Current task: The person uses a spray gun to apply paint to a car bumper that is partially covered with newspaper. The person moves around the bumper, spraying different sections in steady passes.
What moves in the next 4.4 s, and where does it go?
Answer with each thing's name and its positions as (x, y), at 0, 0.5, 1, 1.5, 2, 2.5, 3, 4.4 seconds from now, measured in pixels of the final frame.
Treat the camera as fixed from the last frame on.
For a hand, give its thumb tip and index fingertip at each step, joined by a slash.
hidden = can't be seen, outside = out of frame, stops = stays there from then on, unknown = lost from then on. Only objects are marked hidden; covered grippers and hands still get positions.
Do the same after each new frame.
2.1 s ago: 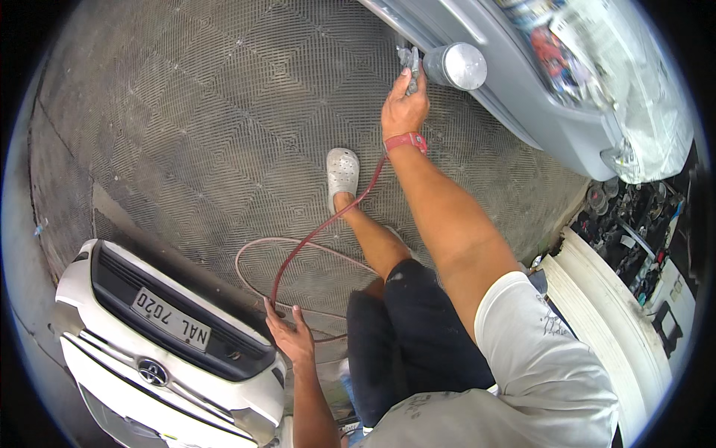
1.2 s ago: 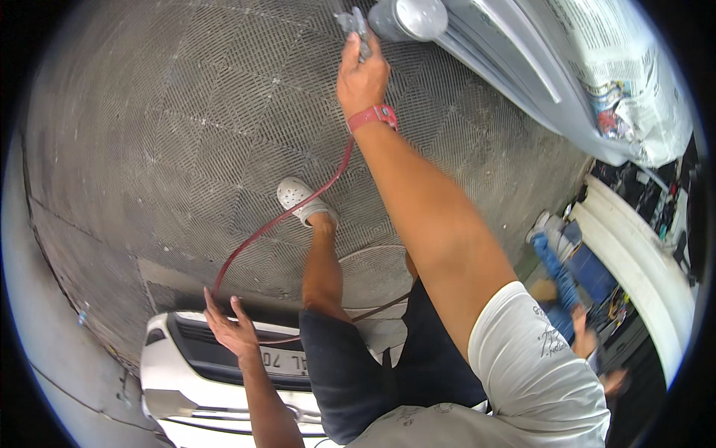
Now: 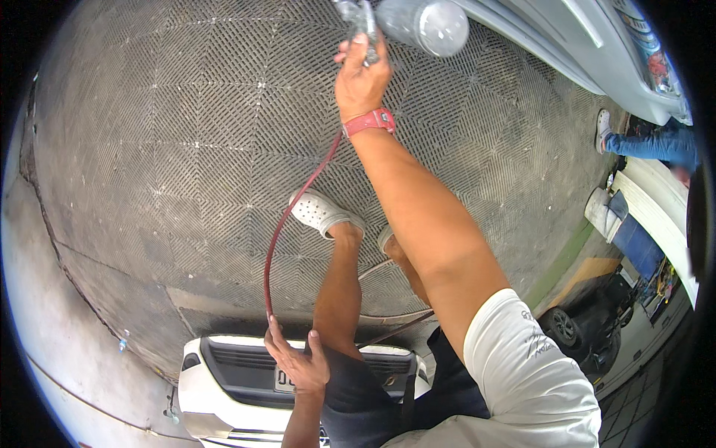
gray paint spray gun with cup: (387, 22) (541, 111) (539, 86) outside outside hidden hidden outside
red air hose: (289, 211) (378, 217) (362, 218) (257, 243) (199, 230) (99, 176) (53, 156) (62, 153)
left hand: (315, 332)/(271, 317) (331, 326)/(293, 305) (323, 321)/(281, 305) (268, 336)/(262, 335) (238, 329)/(244, 327) (153, 306)/(162, 306) (81, 269)/(82, 270) (59, 236)/(56, 215)
right hand: (355, 37)/(365, 17) (526, 107)/(521, 105) (519, 86)/(505, 85) outside outside outside unknown

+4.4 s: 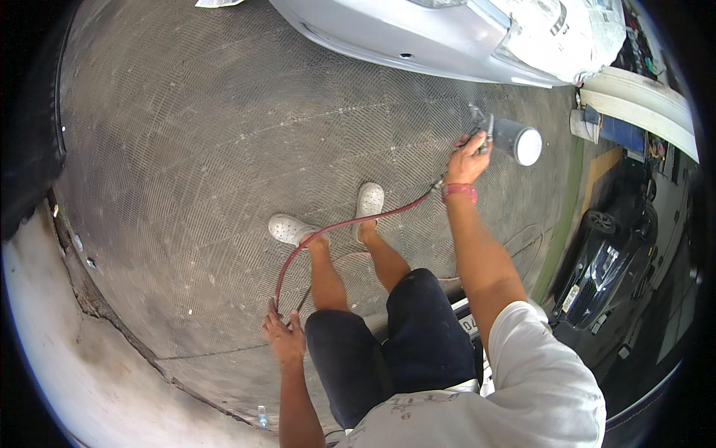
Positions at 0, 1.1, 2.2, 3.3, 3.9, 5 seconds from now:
gray paint spray gun with cup: (497, 134) (535, 147) (507, 127) (468, 89) (495, 94) (521, 72)
red air hose: (331, 227) (388, 194) (371, 232) (346, 249) (350, 241) (382, 234)
left hand: (295, 311)/(270, 301) (329, 290)/(300, 276) (318, 312)/(291, 308) (310, 328)/(286, 328) (310, 319)/(284, 317) (317, 314)/(289, 310)
right hand: (480, 131)/(472, 131) (529, 136)/(516, 134) (492, 129)/(482, 125) (450, 101)/(435, 95) (477, 101)/(461, 99) (510, 80)/(491, 76)

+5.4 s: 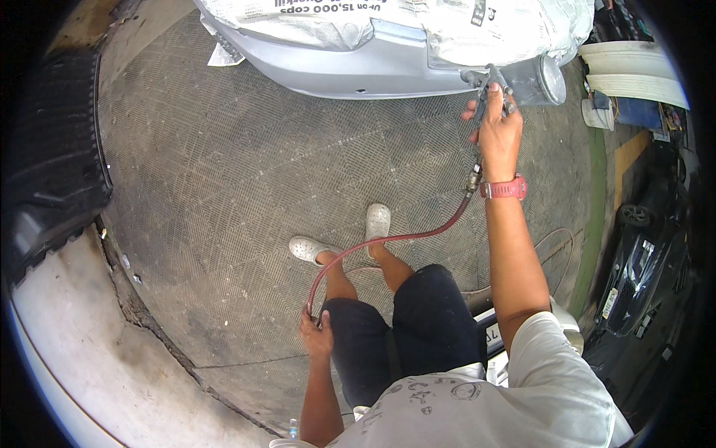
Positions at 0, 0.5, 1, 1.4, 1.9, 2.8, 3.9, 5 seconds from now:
gray paint spray gun with cup: (503, 85) (461, 27) (499, 90) (536, 104) (554, 111) (571, 94) (576, 90) (559, 114)
red air hose: (378, 240) (382, 228) (391, 236) (425, 221) (441, 199) (508, 175) (531, 175) (510, 179)
left hand: (327, 312)/(304, 306) (326, 310)/(302, 305) (324, 311)/(301, 305) (339, 299)/(317, 286) (357, 281)/(329, 267) (434, 247)/(408, 229) (474, 244)/(454, 224) (463, 253)/(438, 237)
right hand: (493, 83)/(481, 90) (455, 15)/(437, 34) (495, 89)/(479, 98) (529, 100)/(518, 107) (545, 103)/(535, 109) (565, 91)/(556, 96) (569, 92)/(565, 94) (555, 119)/(548, 117)

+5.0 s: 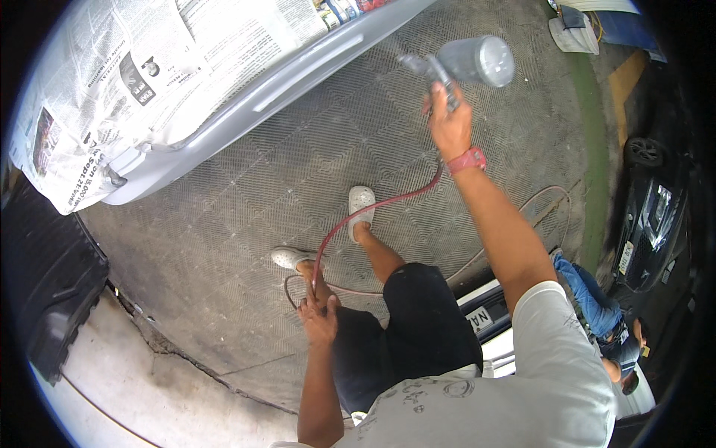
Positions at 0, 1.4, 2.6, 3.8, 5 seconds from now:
gray paint spray gun with cup: (447, 67) (364, 114) (331, 122) (131, 227) (94, 248)
red air hose: (365, 209) (313, 250) (301, 267) (156, 311) (112, 288)
left hand: (335, 297)/(307, 281) (320, 324)/(294, 315) (317, 328)/(294, 319) (237, 349)/(228, 344) (105, 294)/(104, 287)
right hand: (436, 82)/(431, 79) (345, 135)/(347, 127) (313, 147)/(317, 140) (123, 238)/(136, 230) (93, 244)/(103, 242)

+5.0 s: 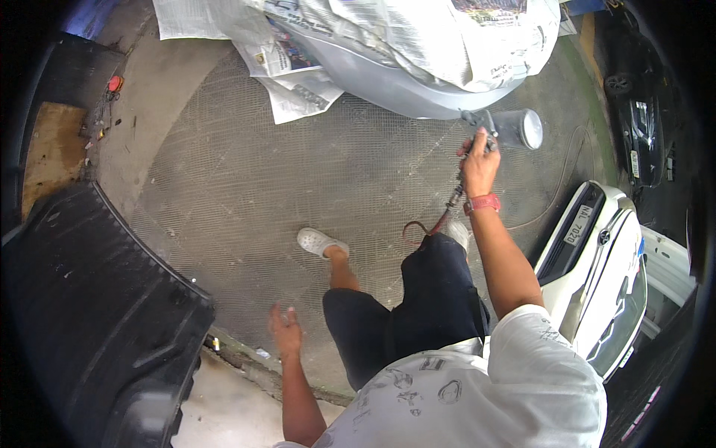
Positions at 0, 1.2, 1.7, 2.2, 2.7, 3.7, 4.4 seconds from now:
gray paint spray gun with cup: (497, 128) (338, 60) (379, 77) (467, 160) (380, 115) (443, 171) (352, 116)
red air hose: (425, 230) (285, 184) (322, 158) (350, 190) (311, 189) (340, 188) (306, 190)
left hand: (294, 311)/(278, 306) (246, 294)/(239, 275) (226, 210)/(217, 192) (260, 144)/(252, 129) (273, 137)/(266, 123) (263, 137)/(258, 123) (265, 138)/(259, 123)
right hand: (480, 130)/(469, 137) (309, 69)/(313, 78) (355, 84)/(350, 94) (458, 156)/(447, 156) (358, 120)/(359, 117) (431, 164)/(424, 162) (327, 123)/(340, 112)

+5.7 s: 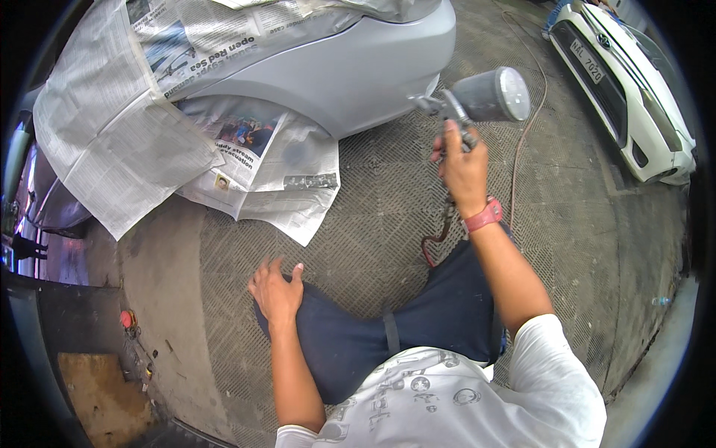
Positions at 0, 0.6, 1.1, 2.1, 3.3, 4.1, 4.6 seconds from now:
gray paint spray gun with cup: (464, 103) (432, 122) (515, 106) (454, 133) (432, 144) (406, 156) (431, 142)
red air hose: (427, 240) (427, 253) (448, 229) (431, 249) (420, 252) (403, 264) (413, 251)
left hand: (299, 268)/(279, 259) (301, 267)/(281, 257) (297, 273)/(277, 261) (295, 277)/(275, 265) (296, 286)/(273, 275) (298, 292)/(274, 282) (289, 305)/(267, 297)
right hand: (447, 123)/(440, 133) (417, 142)/(411, 146) (497, 104)/(489, 109) (439, 146)/(430, 152) (418, 157)/(412, 161) (396, 168)/(389, 170) (419, 149)/(411, 151)

